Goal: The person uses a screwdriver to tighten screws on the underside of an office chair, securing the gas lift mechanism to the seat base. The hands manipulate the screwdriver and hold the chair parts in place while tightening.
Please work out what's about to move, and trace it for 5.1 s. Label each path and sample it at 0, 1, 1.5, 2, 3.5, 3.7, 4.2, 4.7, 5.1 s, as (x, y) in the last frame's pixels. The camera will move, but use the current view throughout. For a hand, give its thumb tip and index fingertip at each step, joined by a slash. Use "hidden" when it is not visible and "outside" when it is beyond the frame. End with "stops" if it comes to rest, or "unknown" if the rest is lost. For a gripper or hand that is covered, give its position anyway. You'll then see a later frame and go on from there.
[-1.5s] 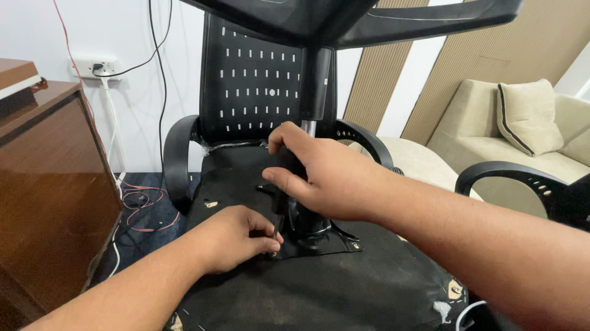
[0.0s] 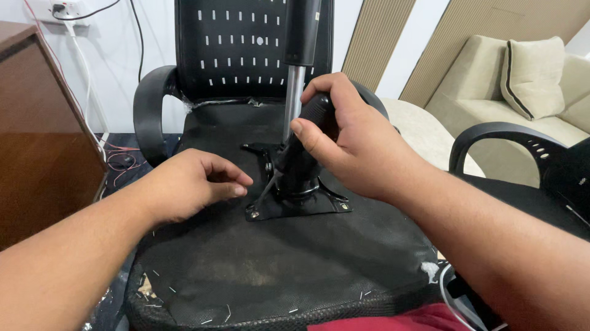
black-handled screwdriver: (291, 153) (257, 155) (240, 147) (244, 144) (253, 145) (259, 147) stops
left hand: (245, 192)/(247, 188) (250, 200)/(265, 197) (251, 200)/(259, 203) (254, 196)/(257, 203) (261, 201)/(255, 206) (261, 203)/(255, 206) (260, 204)/(253, 206) (259, 206)/(252, 207) (259, 210)/(254, 210)
right hand: (298, 131)/(308, 97) (241, 122)/(247, 106) (212, 117)/(209, 111) (225, 117)/(228, 107) (244, 122)/(240, 99) (260, 117)/(252, 101) (258, 122)/(250, 99) (245, 122)/(244, 92) (240, 111)/(247, 103)

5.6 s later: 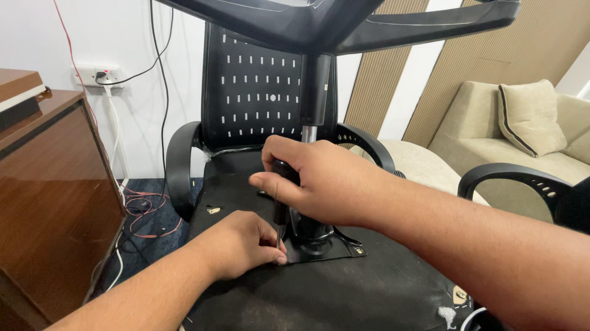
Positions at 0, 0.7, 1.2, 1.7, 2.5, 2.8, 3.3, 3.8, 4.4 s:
black-handled screwdriver: (281, 208) (286, 208) (288, 206) (291, 203) (288, 205) (293, 205) (297, 207) (296, 208) (291, 205)
left hand: (282, 261)/(278, 258) (281, 262)/(275, 258) (282, 264)/(273, 258) (286, 269)/(270, 258) (288, 272)/(268, 261) (287, 272)/(270, 261) (287, 274)/(272, 263) (277, 270)/(271, 263) (279, 264)/(270, 260)
right hand: (262, 186)/(276, 173) (278, 187)/(289, 175) (270, 179)/(285, 169) (276, 171)/(280, 164) (288, 186)/(281, 164) (274, 178)/(288, 165) (283, 183)/(292, 172) (287, 184)/(285, 157) (285, 188)/(286, 162)

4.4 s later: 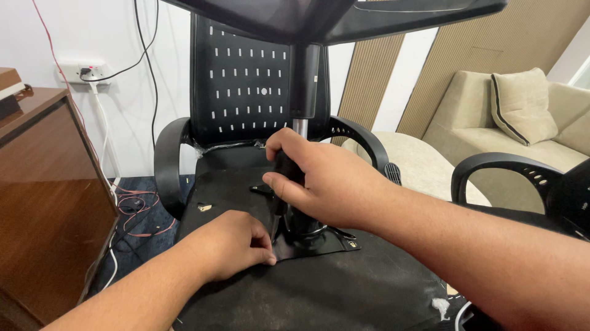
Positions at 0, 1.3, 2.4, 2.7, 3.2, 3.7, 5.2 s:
black-handled screwdriver: (280, 202) (291, 191) (285, 191) (283, 193) (281, 194) (277, 195) (263, 197)
left hand: (270, 262)/(262, 258) (268, 237)/(269, 233) (274, 237)/(273, 232) (273, 240)/(269, 239) (275, 239)/(268, 237) (272, 240)/(264, 241) (270, 237)/(262, 243)
right hand: (273, 185)/(275, 158) (282, 172)/(300, 152) (285, 173)/(280, 139) (290, 174)/(281, 134) (288, 175)/(278, 134) (281, 174)/(271, 148) (241, 167)/(253, 162)

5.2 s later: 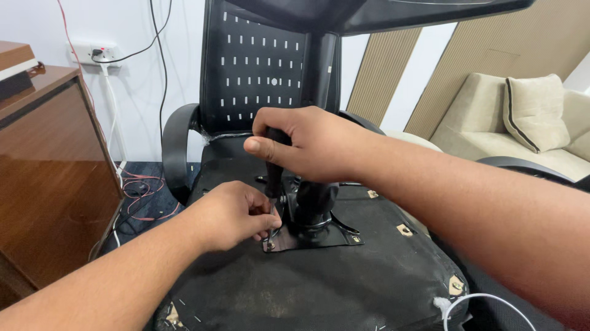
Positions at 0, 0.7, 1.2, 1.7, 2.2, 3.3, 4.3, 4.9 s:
black-handled screwdriver: (274, 181) (277, 180) (278, 182) (277, 184) (282, 182) (279, 180) (281, 179) (287, 178)
left hand: (277, 223)/(269, 229) (280, 224)/(277, 231) (282, 227)/(274, 233) (282, 228)/(276, 232) (280, 235)/(277, 237) (278, 247)/(273, 241) (283, 245)/(275, 241) (284, 242)/(280, 240)
right hand: (254, 149)/(265, 146) (269, 150)/(272, 150) (274, 162)/(269, 151) (261, 155)/(272, 155) (264, 151)/(280, 148) (265, 157)/(270, 136) (283, 160)/(269, 128) (278, 151)/(286, 140)

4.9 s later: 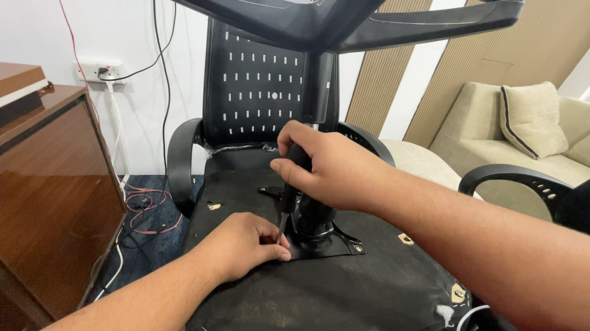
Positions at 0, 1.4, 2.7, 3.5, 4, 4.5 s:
black-handled screwdriver: (289, 195) (305, 197) (299, 204) (284, 201) (266, 205) (268, 198)
left hand: (287, 256)/(283, 254) (285, 230)/(291, 227) (283, 237)/(280, 238) (278, 232)/(274, 235) (276, 241)/(279, 244) (279, 238)/(280, 244)
right hand: (281, 169)/(288, 157) (316, 183)/(298, 138) (315, 192)/(293, 143) (269, 180)/(273, 156) (249, 183)/(251, 164) (246, 171)/(254, 157)

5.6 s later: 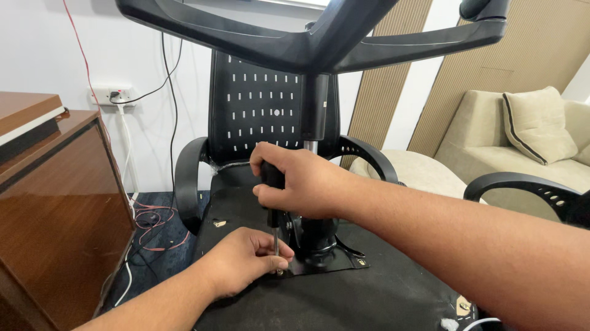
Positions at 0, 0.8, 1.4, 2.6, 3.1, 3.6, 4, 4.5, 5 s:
black-handled screwdriver: (274, 213) (277, 214) (279, 216) (282, 210) (283, 211) (280, 212) (286, 211) (304, 194) (307, 211)
left hand: (286, 263)/(290, 259) (286, 269)/(283, 268) (287, 272)/(281, 271) (280, 273)/(284, 265) (279, 272)/(283, 267) (281, 274)/(283, 269) (277, 271)/(281, 262) (276, 246)/(284, 240) (281, 249)/(284, 240)
right hand: (257, 195)/(260, 175) (267, 195)/(265, 181) (269, 197)/(264, 177) (271, 184)/(270, 172) (278, 184)/(275, 171) (276, 189)/(271, 169) (276, 185)/(290, 171) (311, 176)/(312, 157) (319, 207)/(308, 172)

